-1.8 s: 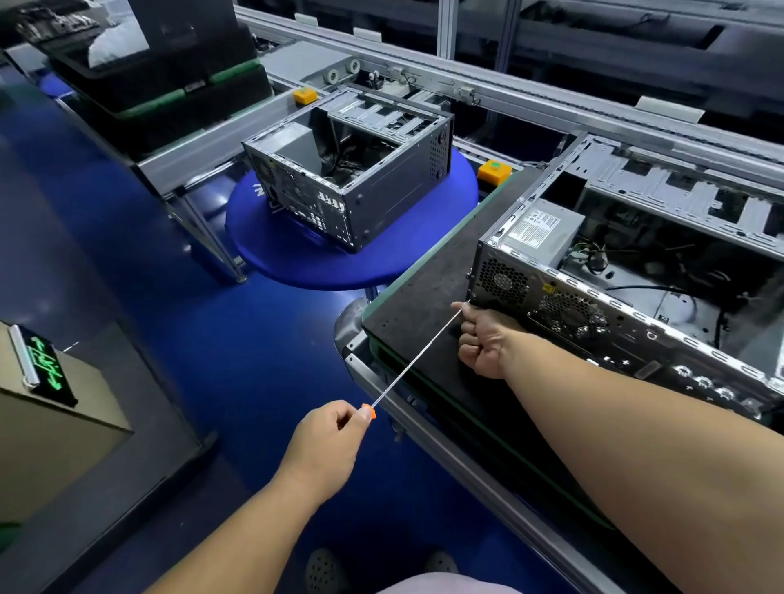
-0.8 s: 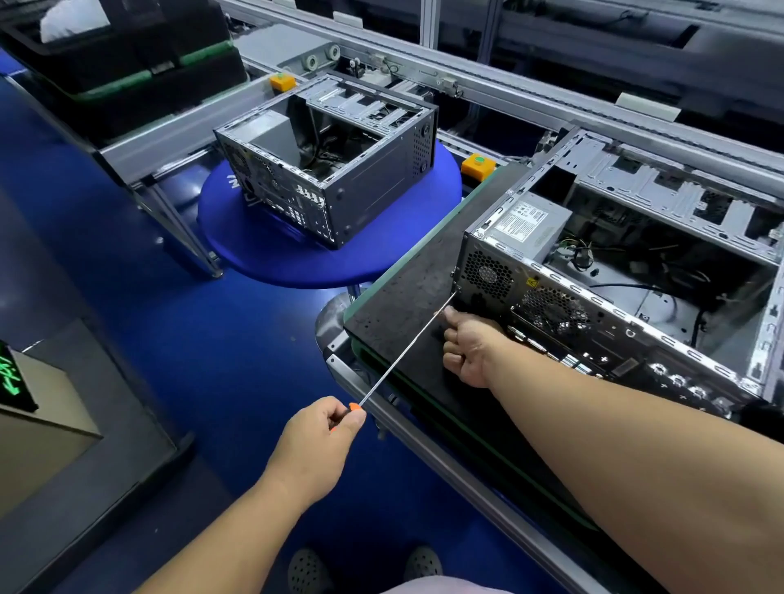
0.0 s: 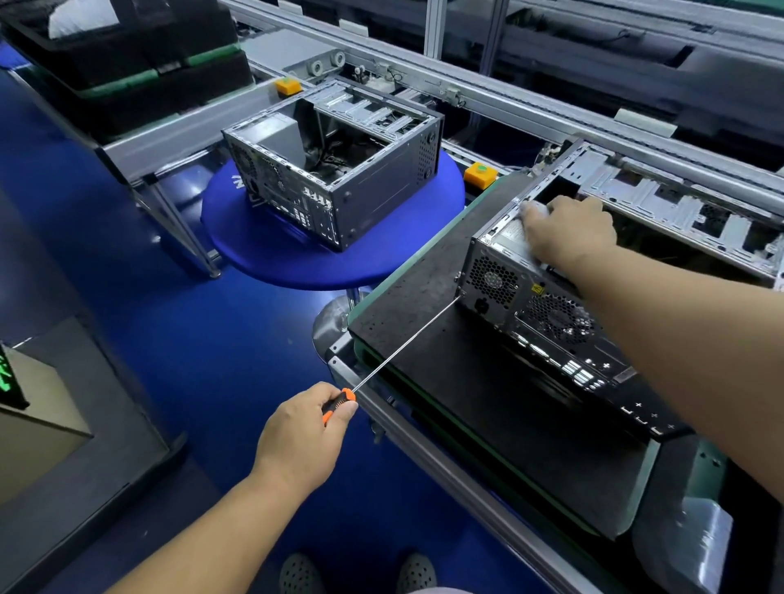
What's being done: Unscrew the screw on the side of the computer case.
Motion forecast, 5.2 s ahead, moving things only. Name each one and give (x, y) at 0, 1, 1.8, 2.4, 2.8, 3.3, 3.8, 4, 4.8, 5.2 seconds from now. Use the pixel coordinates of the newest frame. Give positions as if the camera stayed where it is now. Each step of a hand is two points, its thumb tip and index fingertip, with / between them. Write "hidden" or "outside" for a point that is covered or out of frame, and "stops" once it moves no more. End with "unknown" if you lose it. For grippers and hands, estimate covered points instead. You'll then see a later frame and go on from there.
long screwdriver with orange and black handle: (363, 383) (366, 400) (368, 402) stops
left hand: (349, 397)/(342, 409) (351, 414)/(355, 441) (357, 420)/(343, 435) (354, 417)/(356, 438) (330, 463)/(329, 435) (317, 433)/(342, 451) (327, 451)/(330, 434) (319, 437)/(334, 438) (337, 451)/(335, 440) (331, 432)/(352, 456)
right hand: (526, 200)/(554, 215) (522, 211)/(551, 231) (448, 312)/(443, 321) (446, 305)/(439, 318) (444, 303)/(440, 318) (441, 311)/(436, 320) stops

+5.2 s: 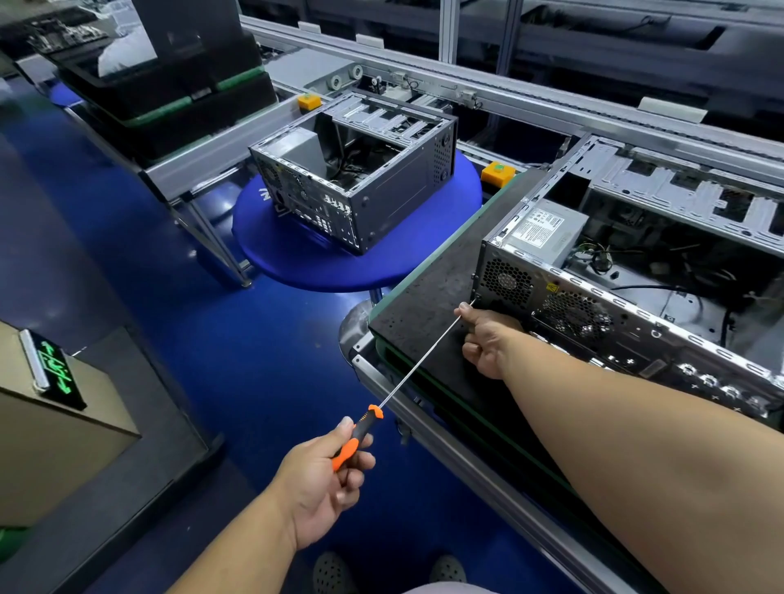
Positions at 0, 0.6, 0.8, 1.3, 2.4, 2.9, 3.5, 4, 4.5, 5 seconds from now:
left hand: (353, 422)/(374, 445) (359, 432)/(363, 431) (356, 425)/(368, 439) (361, 442)/(361, 433) (360, 436)/(367, 435) (347, 418)/(377, 439) (370, 433)/(368, 424) (366, 433)/(355, 431) (357, 420)/(369, 427) (376, 440)/(364, 425)

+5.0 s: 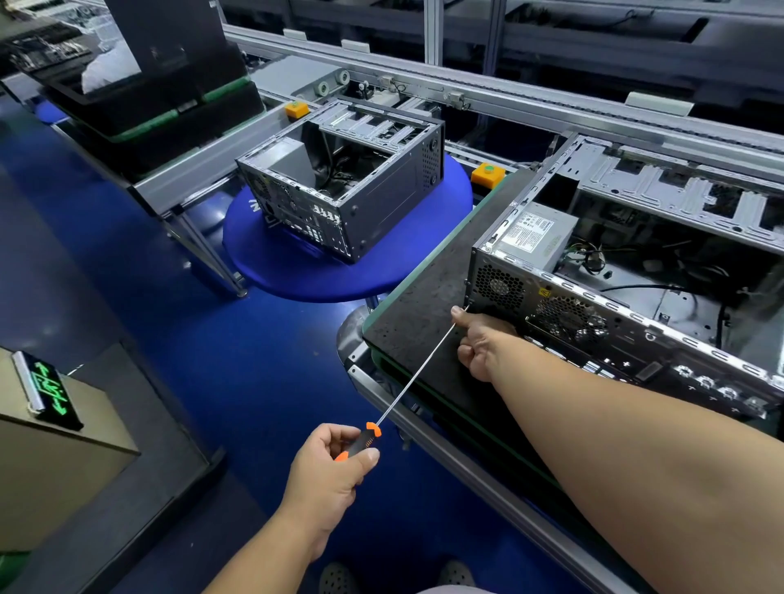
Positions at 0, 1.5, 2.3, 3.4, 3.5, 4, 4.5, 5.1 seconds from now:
long screwdriver with orange and black handle: (385, 414) (384, 414) (375, 414) (368, 411) (369, 409) (367, 420) (340, 421) (344, 307)
left hand: (374, 455)/(361, 439) (372, 449)/(366, 443) (353, 441)/(355, 446) (348, 437)/(351, 441) (347, 438)/(351, 440) (345, 447)/(349, 451) (320, 448)/(324, 450) (325, 330)/(332, 343)
right hand: (447, 311)/(462, 325) (445, 311)/(457, 324) (457, 307)/(464, 312) (458, 310)/(461, 313) (459, 313)/(468, 315) (460, 304)/(453, 316) (459, 320)/(453, 323) (438, 293)/(428, 294)

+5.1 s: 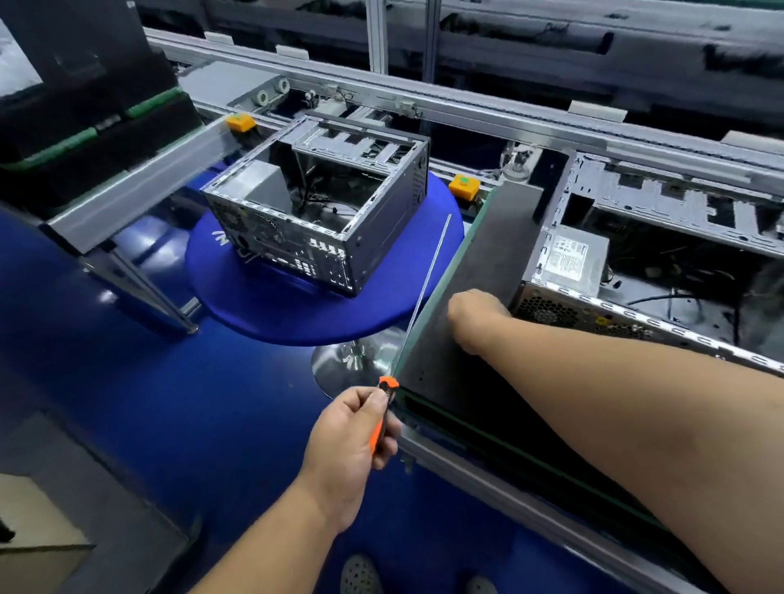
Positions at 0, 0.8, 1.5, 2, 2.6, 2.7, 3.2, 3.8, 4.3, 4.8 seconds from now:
long screwdriver with orange and black handle: (396, 364) (408, 330) (461, 438) (493, 511) (520, 516) (522, 519) (520, 513) (523, 514) (516, 508) (508, 507)
left hand: (379, 395)/(390, 408) (391, 352)/(398, 363) (451, 478)/(456, 471) (476, 561)/(486, 553) (510, 570)/(508, 557) (512, 572)/(510, 559) (508, 568)/(511, 553) (511, 569)/(517, 555) (502, 556)/(506, 542) (493, 550)/(498, 553)
right hand: (472, 325)/(459, 328) (468, 331)/(454, 329) (518, 363)/(506, 364) (521, 380)/(524, 385) (544, 372)/(545, 384) (540, 373)/(543, 384) (531, 371)/(533, 382) (527, 370)/(532, 391) (534, 373)/(537, 394) (572, 269)/(593, 230)

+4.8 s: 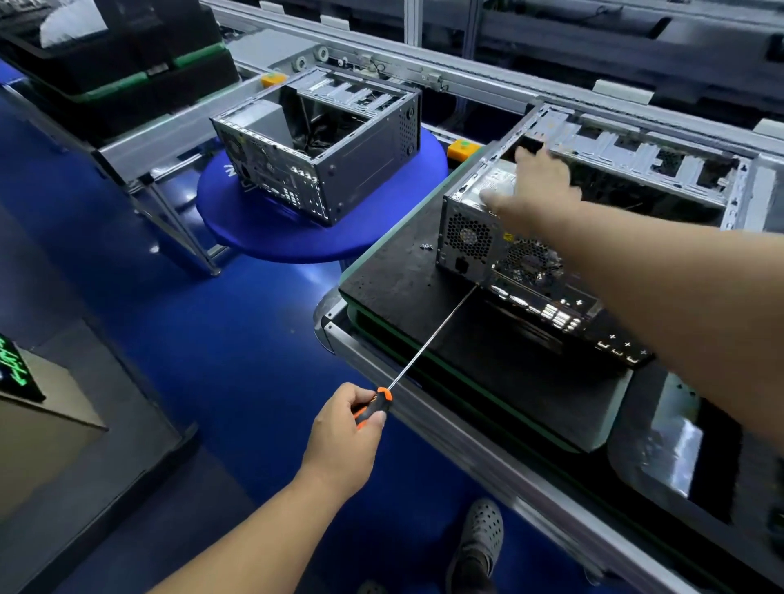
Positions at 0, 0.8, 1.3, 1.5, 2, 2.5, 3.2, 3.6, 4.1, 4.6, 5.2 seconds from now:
left hand: (376, 412)/(376, 410) (383, 404)/(381, 418) (384, 408)/(367, 412) (382, 402)/(365, 412) (378, 428)/(367, 423) (380, 416)/(387, 431) (377, 420)/(369, 425) (379, 415)/(384, 421) (364, 406)/(368, 417) (369, 425)/(368, 417) (361, 419)/(374, 416)
right hand: (487, 187)/(520, 159) (482, 196)/(516, 171) (483, 214)/(486, 177) (444, 338)/(438, 293) (437, 360)/(451, 300) (436, 361)/(452, 299) (436, 359)/(451, 297) stops

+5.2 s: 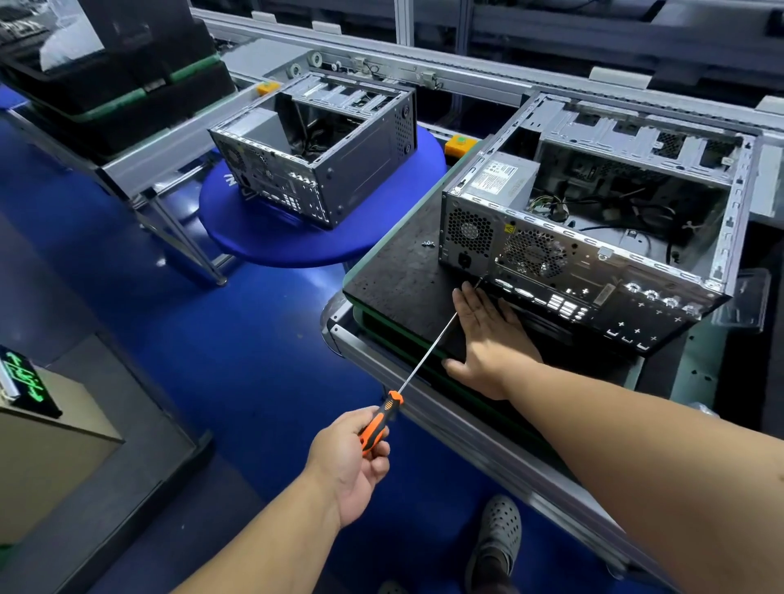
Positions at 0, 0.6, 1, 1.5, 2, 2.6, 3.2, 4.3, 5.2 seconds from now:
left hand: (370, 419)/(383, 415) (356, 413)/(381, 420) (371, 423)/(379, 420) (369, 423)/(374, 417) (357, 409)/(378, 418) (359, 413)/(368, 413) (370, 420)/(367, 414) (368, 418)/(374, 416) (364, 417)/(369, 415)

